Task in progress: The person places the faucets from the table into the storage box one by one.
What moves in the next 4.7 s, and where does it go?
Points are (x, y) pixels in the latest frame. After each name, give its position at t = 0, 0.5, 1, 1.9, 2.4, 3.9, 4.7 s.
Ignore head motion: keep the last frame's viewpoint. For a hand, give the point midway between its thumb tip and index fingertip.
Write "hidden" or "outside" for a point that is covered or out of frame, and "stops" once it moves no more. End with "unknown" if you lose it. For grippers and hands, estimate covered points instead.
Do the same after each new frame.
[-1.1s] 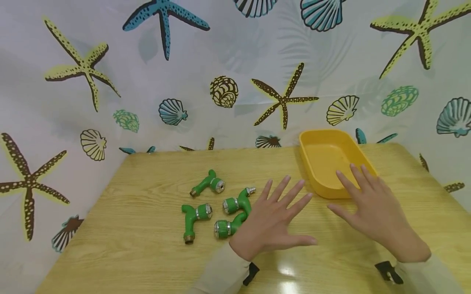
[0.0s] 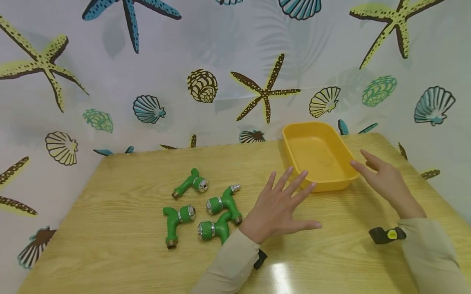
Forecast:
yellow plastic storage box: (320, 157) (320, 157) (320, 156) (319, 161) (313, 168) (284, 187) (278, 198)
right hand: (352, 155) (349, 160) (350, 163) (349, 169) (345, 174) (316, 191) (315, 206)

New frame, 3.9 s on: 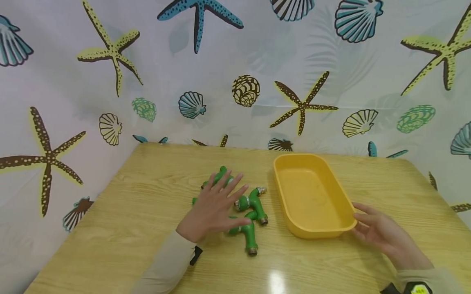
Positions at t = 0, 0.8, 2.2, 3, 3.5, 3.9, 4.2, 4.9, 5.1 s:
yellow plastic storage box: (313, 196) (308, 205) stops
left hand: (249, 200) (236, 204) (247, 216) (264, 229) (260, 236) (255, 239) (251, 242) (246, 241) (247, 238)
right hand: (347, 205) (345, 219) (341, 222) stops

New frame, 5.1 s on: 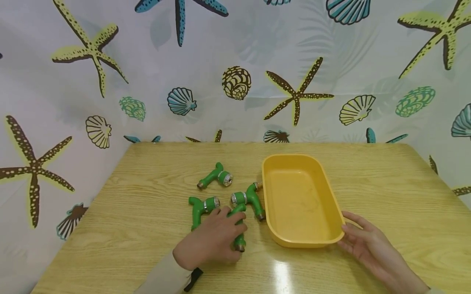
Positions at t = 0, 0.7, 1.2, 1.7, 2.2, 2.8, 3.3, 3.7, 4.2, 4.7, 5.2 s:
green faucet: (234, 222) (227, 210) (233, 200) (245, 194) (258, 187) (270, 176) (282, 180) (299, 180) (314, 182) (311, 188) (313, 200)
left hand: (244, 236) (239, 226) (245, 215) (257, 210) (271, 203) (282, 193) (292, 196) (309, 198) (322, 200) (318, 205) (317, 215)

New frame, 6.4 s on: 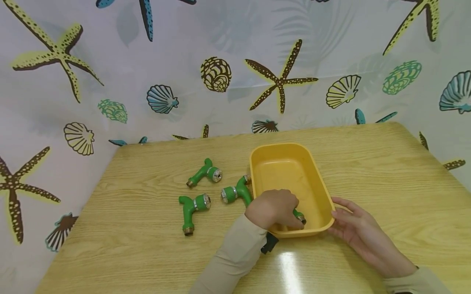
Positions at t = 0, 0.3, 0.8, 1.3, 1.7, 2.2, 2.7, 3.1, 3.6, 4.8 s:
left hand: (292, 217) (293, 216) (296, 200) (328, 195) (345, 211) (305, 219) (271, 216) (249, 212) (226, 207) (207, 203)

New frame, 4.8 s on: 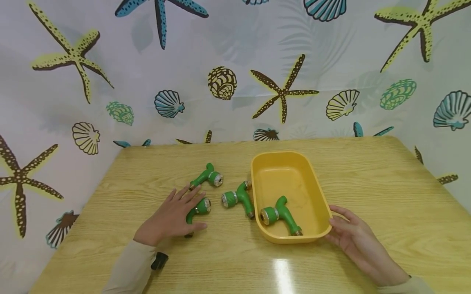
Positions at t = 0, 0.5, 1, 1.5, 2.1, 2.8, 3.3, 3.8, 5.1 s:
green faucet: (191, 212) (191, 212) (193, 213) (192, 213) (192, 213) (190, 212) (190, 209) (191, 214) (206, 218)
left hand: (209, 205) (208, 210) (206, 215) (206, 213) (205, 213) (204, 211) (204, 210) (206, 214) (221, 218)

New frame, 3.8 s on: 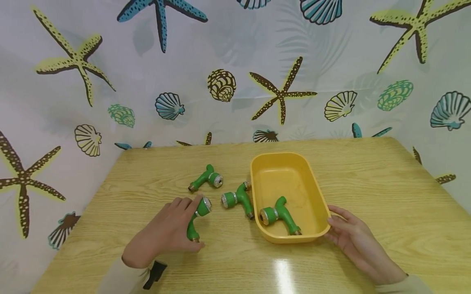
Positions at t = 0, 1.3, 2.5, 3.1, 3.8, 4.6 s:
green faucet: (191, 214) (206, 217) (211, 213) (213, 210) (216, 213) (219, 213)
left hand: (206, 214) (221, 218) (227, 215) (228, 212) (231, 217) (235, 217)

